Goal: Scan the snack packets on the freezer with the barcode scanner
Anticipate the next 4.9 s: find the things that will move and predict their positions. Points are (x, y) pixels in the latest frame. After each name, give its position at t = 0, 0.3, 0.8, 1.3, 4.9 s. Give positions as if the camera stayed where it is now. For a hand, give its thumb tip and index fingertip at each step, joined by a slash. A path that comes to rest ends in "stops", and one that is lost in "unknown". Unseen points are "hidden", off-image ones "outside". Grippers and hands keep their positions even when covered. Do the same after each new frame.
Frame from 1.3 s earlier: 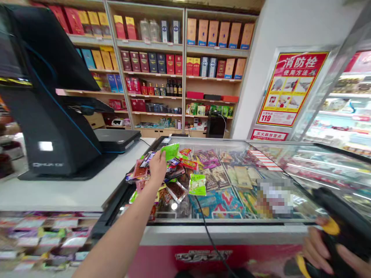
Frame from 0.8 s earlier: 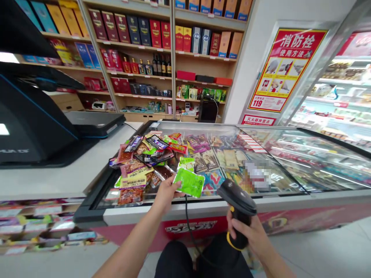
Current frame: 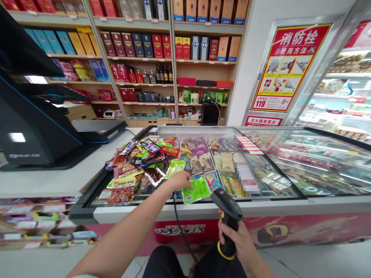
black barcode scanner: (228, 216) (225, 211) (202, 213) (202, 214) (225, 220)
green snack packet: (196, 190) (189, 174) (189, 176) (190, 176) (214, 168)
green snack packet: (175, 168) (175, 168) (175, 168) (175, 168) (186, 184)
left hand: (192, 190)/(189, 183) (186, 169)/(180, 170) (184, 169)/(179, 172) (185, 170)/(180, 173) (186, 180)/(183, 185)
right hand: (221, 223)/(218, 220) (218, 231)/(220, 228) (201, 234)/(202, 218) (201, 234)/(202, 219) (223, 239)/(214, 216)

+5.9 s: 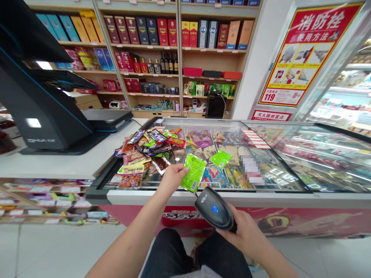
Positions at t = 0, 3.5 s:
green snack packet: (192, 172) (226, 150)
dark purple snack packet: (157, 136) (171, 159)
left hand: (192, 169)/(187, 176) (169, 158)/(170, 159)

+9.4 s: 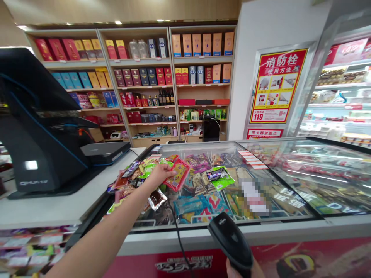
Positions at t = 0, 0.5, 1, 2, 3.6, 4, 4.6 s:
black barcode scanner: hidden (227, 250) (219, 252) (216, 244) hidden (243, 247) (241, 252)
red and yellow snack packet: (177, 172) (189, 203) (190, 199) (187, 195) (221, 190) stops
left hand: (178, 174)/(170, 174) (184, 200)/(181, 201) (189, 195)/(180, 199) (183, 196)/(178, 204) (190, 203)/(185, 194) (185, 209)/(185, 201) (182, 206)/(182, 195)

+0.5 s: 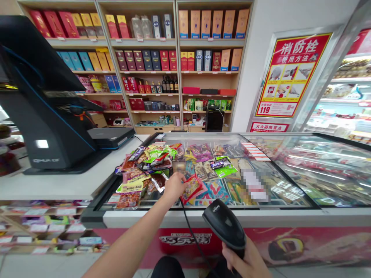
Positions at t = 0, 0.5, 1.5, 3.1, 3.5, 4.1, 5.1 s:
black barcode scanner: (226, 229) (220, 229) (217, 223) hidden (242, 226) (240, 230) (222, 232)
red and yellow snack packet: (191, 188) (194, 183) (191, 179) (223, 177) stops
red and yellow snack packet: hidden hidden hidden (190, 187) (192, 189) (188, 191) (180, 191)
left hand: (187, 185)/(184, 185) (193, 179)/(184, 182) (188, 180)/(182, 187) (192, 188)/(187, 179) (187, 193)/(188, 186) (184, 190)/(185, 181) (179, 190)/(176, 188)
right hand: (222, 247)/(223, 247) (215, 251)/(214, 240) (212, 239)/(214, 235) unknown

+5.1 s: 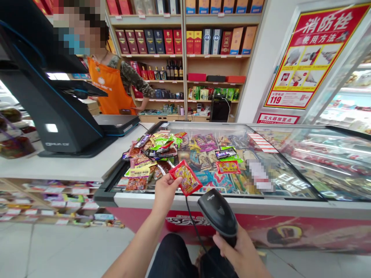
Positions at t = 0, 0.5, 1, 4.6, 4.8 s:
black barcode scanner: (226, 216) (217, 216) hidden hidden (227, 222)
red and yellow snack packet: (185, 178) (187, 177) (187, 176) (211, 158) (211, 158)
green snack packet: hidden hidden hidden (168, 157) (172, 172)
left hand: (185, 176)/(182, 175) (187, 176)/(184, 174) (186, 175)/(184, 173) (165, 157)/(155, 160) (172, 167)/(165, 170)

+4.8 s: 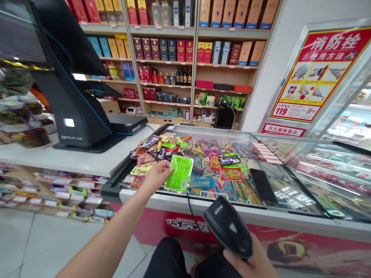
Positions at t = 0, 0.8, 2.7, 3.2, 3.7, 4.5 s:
black barcode scanner: (229, 228) (210, 230) hidden hidden (246, 217) (235, 226)
green snack packet: (179, 173) (189, 179) (218, 155) stops
clear snack packet with yellow label: hidden hidden hidden hidden (179, 147) (198, 175)
left hand: (178, 169)/(171, 170) (187, 173)/(183, 174) (177, 138)/(172, 138) (172, 141)/(167, 137) (177, 140)/(173, 141) (198, 174)/(192, 174)
right hand: (225, 251)/(224, 233) (211, 252)/(210, 238) unknown

